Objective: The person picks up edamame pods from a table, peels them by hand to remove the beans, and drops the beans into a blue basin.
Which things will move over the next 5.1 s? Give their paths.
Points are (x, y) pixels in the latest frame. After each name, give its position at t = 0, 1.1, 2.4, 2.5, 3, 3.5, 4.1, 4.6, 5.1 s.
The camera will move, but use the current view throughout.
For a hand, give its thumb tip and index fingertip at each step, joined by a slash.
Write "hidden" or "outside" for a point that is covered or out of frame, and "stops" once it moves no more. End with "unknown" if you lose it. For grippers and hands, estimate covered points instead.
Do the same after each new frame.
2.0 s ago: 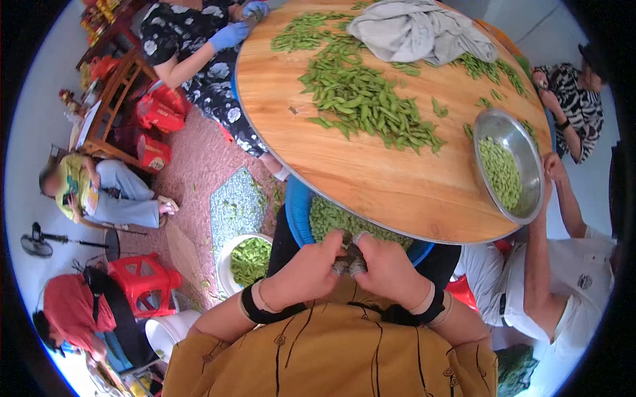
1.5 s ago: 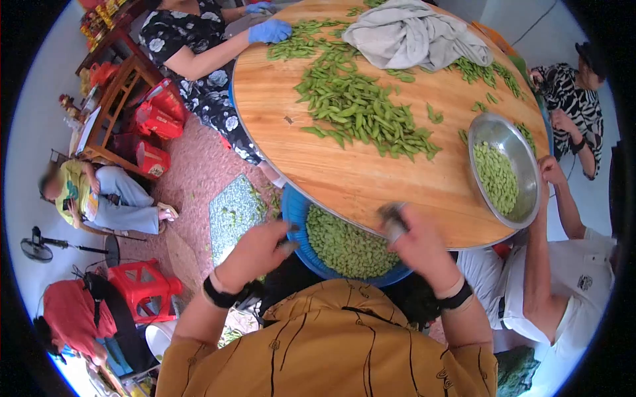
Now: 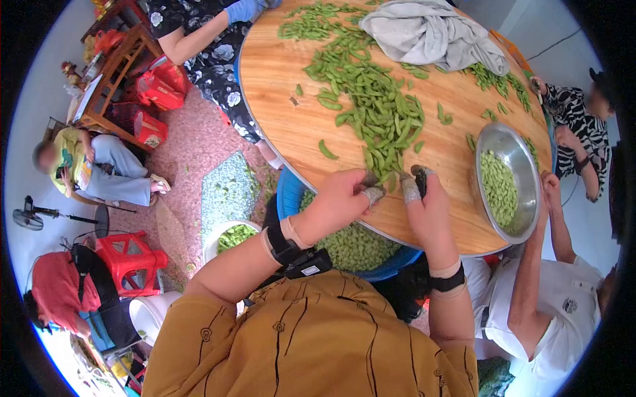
small black peeling knife: (420, 182) (376, 239) (359, 244) (357, 242) (364, 241) (363, 241) (364, 245) (416, 199) (398, 220)
green edamame pod: (391, 182) (363, 237) (340, 248) (336, 251) (348, 242) (347, 239) (342, 254) hidden hidden
green edamame pod: hidden (396, 201) (396, 201) (396, 201) (396, 201) (396, 201) (396, 201) (394, 201) (370, 218)
left hand: (376, 192)/(377, 192) (351, 249)/(353, 244) (332, 253)/(334, 259) (331, 258)/(334, 263) (332, 252)/(338, 256) (335, 250)/(335, 255) (337, 265)/(343, 261) (270, 251)/(261, 241) (360, 230)/(365, 235)
right hand: (406, 182)/(413, 177) (375, 254)/(363, 235) (351, 252)/(347, 249) (349, 248)/(349, 244) (349, 248)/(347, 248) (348, 247)/(347, 242) (351, 257)/(354, 256) (402, 200)/(413, 198) (388, 227)/(385, 215)

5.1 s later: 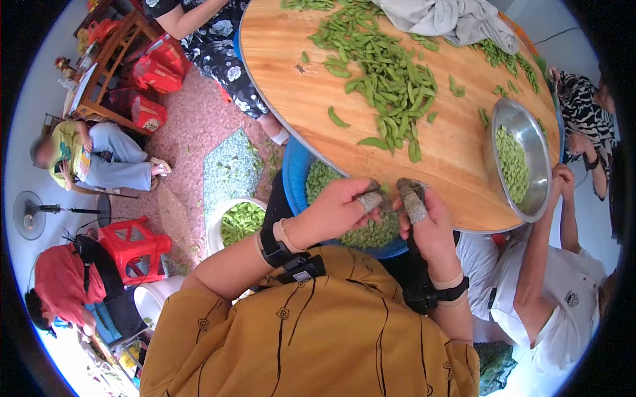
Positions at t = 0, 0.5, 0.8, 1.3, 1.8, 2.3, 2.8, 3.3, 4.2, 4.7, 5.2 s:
small black peeling knife: (414, 192) (389, 210) (382, 219) (378, 217) (343, 230) (361, 217) (391, 213) (396, 201) (392, 207) (389, 212) (379, 217)
green edamame pod: (386, 190) (372, 205) (370, 208) (357, 222) (331, 233) hidden hidden hidden hidden hidden hidden
green edamame pod: (374, 142) (374, 142) (374, 142) (374, 142) (374, 142) (374, 142) (375, 147) (376, 188) (378, 202) (371, 197) (349, 205)
left hand: (374, 202)/(380, 207) (354, 206)/(358, 206) (354, 206)/(368, 213) (349, 220)/(350, 229) (323, 235)/(330, 239) (307, 196)/(304, 186) (350, 155)/(359, 148) (353, 199)/(359, 189) (369, 216)/(369, 209) (362, 208)/(367, 218) (330, 219)/(346, 217)
right hand: (404, 199)/(400, 187) (389, 226)/(375, 206) (375, 221)/(372, 204) (364, 233)/(370, 220) (342, 238)/(348, 227) (364, 228)/(365, 218) (389, 231)/(382, 205) (394, 216)/(383, 186) (391, 219)/(377, 202) (389, 226)/(377, 216) (380, 230)/(387, 220)

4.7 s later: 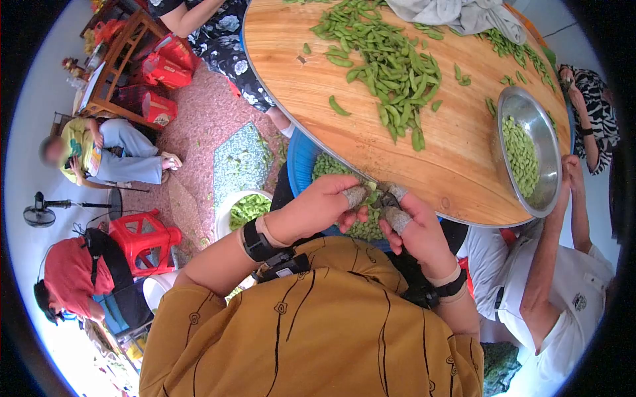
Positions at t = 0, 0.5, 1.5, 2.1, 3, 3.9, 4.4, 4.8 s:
small black peeling knife: (389, 201) (380, 207) (342, 108) (373, 174) (375, 194) (375, 197) (379, 195) (390, 203)
green edamame pod: (371, 186) (349, 194) hidden hidden hidden hidden hidden hidden
green edamame pod: (338, 107) (338, 107) hidden (348, 157) (364, 189) (365, 189) (361, 190) (366, 206)
left hand: (361, 197)/(366, 207) (330, 208)/(346, 206) (291, 184)/(295, 170) (334, 175)/(346, 168) (350, 205)/(347, 204) (338, 207)/(343, 196) (352, 197)/(353, 204) (347, 212)/(352, 206)
right hand: (388, 216)/(376, 205) (381, 221)/(388, 209) (341, 112)/(351, 108) (368, 195)/(360, 168) (374, 206)/(362, 197) (378, 213)/(367, 207) (379, 210)/(368, 201) (378, 215)/(386, 201)

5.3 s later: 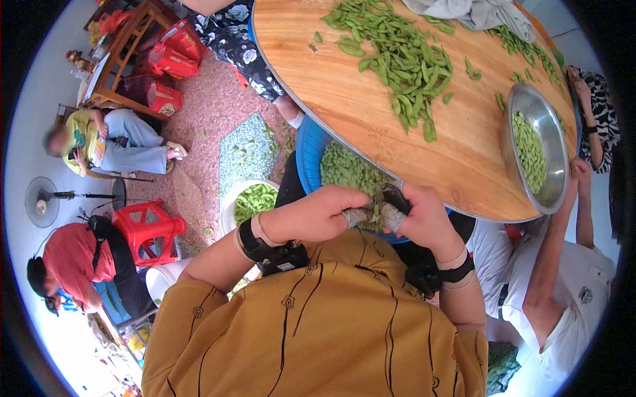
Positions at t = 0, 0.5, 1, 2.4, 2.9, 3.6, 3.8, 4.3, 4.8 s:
small black peeling knife: (396, 198) (404, 181) (411, 181) (436, 137) (434, 192) (412, 184) (412, 182) (409, 186) (401, 183)
green edamame pod: (376, 211) (383, 181) (387, 178) hidden hidden hidden hidden hidden hidden
green edamame pod: (429, 130) (429, 130) (429, 130) (427, 131) (410, 184) (398, 173) (396, 170) (396, 180) (384, 170)
left hand: (355, 215)/(366, 211) (364, 186)/(370, 186) (374, 186)/(373, 194) (276, 204)/(271, 191) (393, 173)/(397, 167) (384, 183)/(389, 179) (378, 182)/(387, 178) (383, 186)/(386, 183) (375, 185)/(375, 182)
right hand: (382, 218)/(380, 198) (387, 192)/(384, 192) (392, 187)/(389, 185) (432, 143)/(441, 138) (417, 198)/(420, 180) (414, 205)/(398, 171) (413, 203)/(399, 170) (408, 194)/(395, 179) (401, 201)/(388, 186)

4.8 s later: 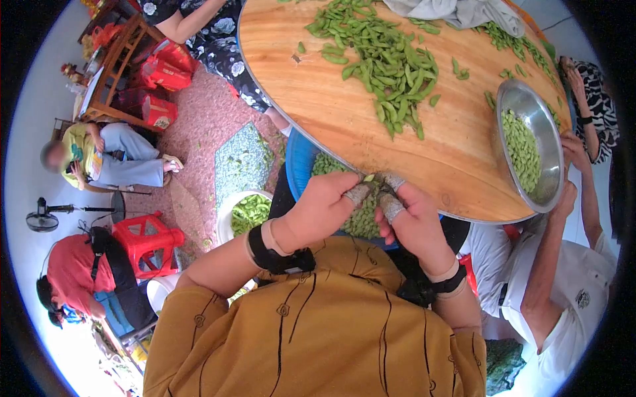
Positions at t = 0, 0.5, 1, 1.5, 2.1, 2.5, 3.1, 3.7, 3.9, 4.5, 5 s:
small black peeling knife: (387, 192) (382, 203) (380, 211) (433, 143) (422, 205) (403, 187) (400, 196) (429, 123) (440, 128) (413, 193) (399, 189)
green edamame pod: (370, 179) (355, 201) (350, 217) hidden hidden hidden hidden hidden hidden hidden hidden
green edamame pod: (419, 130) (419, 130) (419, 130) (418, 131) (397, 192) (384, 170) (386, 194) (295, 197) hidden hidden hidden
green edamame pod: hidden hidden hidden hidden hidden hidden hidden hidden (418, 127) (378, 149) (380, 176)
left hand: (360, 195)/(360, 192) (345, 214)/(351, 216) (346, 233)/(343, 224) (252, 219)/(250, 207) (384, 194)/(384, 195) (372, 182)/(377, 188) (366, 190)/(377, 194) (291, 203)/(283, 204) (255, 210)/(247, 202) (378, 166)/(392, 170) (348, 194)/(371, 184)
right hand: (387, 209)/(373, 195) (372, 216)/(381, 203) (363, 228)/(366, 222) (416, 147)/(426, 139) (410, 206)/(408, 192) (402, 204)/(393, 171) (395, 212)/(382, 188) (418, 130)/(427, 116) (426, 131)/(433, 121) (397, 196)/(399, 178) (395, 210)/(386, 181)

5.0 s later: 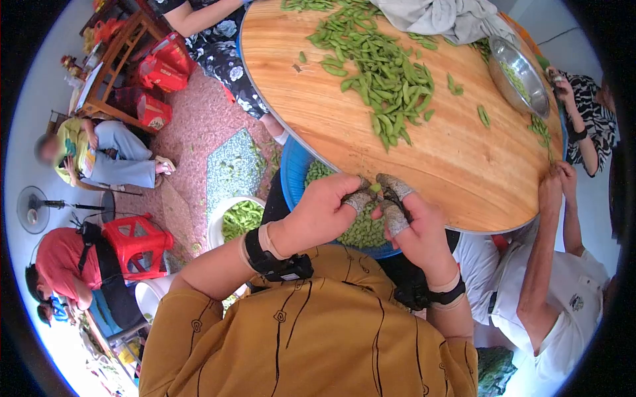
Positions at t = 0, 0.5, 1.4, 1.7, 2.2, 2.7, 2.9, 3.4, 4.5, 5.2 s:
small black peeling knife: (394, 199) (390, 204) (398, 188) (393, 189) (395, 197) (379, 206) (378, 208) (382, 207) (394, 186) (396, 130)
green edamame pod: (376, 187) (373, 200) (362, 188) (359, 184) (364, 181) (351, 183) (362, 194) (369, 203) hidden hidden
left hand: (344, 204)/(367, 194) (363, 197)/(369, 204) (331, 170)/(347, 196) (357, 197)/(369, 189) (360, 193)/(369, 188) (343, 194)/(352, 188) (349, 205)/(359, 198) (353, 207)/(361, 208) (247, 228)/(248, 215) (337, 196)/(349, 179)
right hand: (390, 219)/(381, 192) (389, 217)/(376, 200) (380, 201)/(377, 198) (383, 195)/(378, 195) (369, 209)/(372, 191) (374, 224)/(371, 209) (374, 226)/(367, 205) (376, 224)/(365, 201) (382, 193)/(389, 183) (390, 138)/(397, 123)

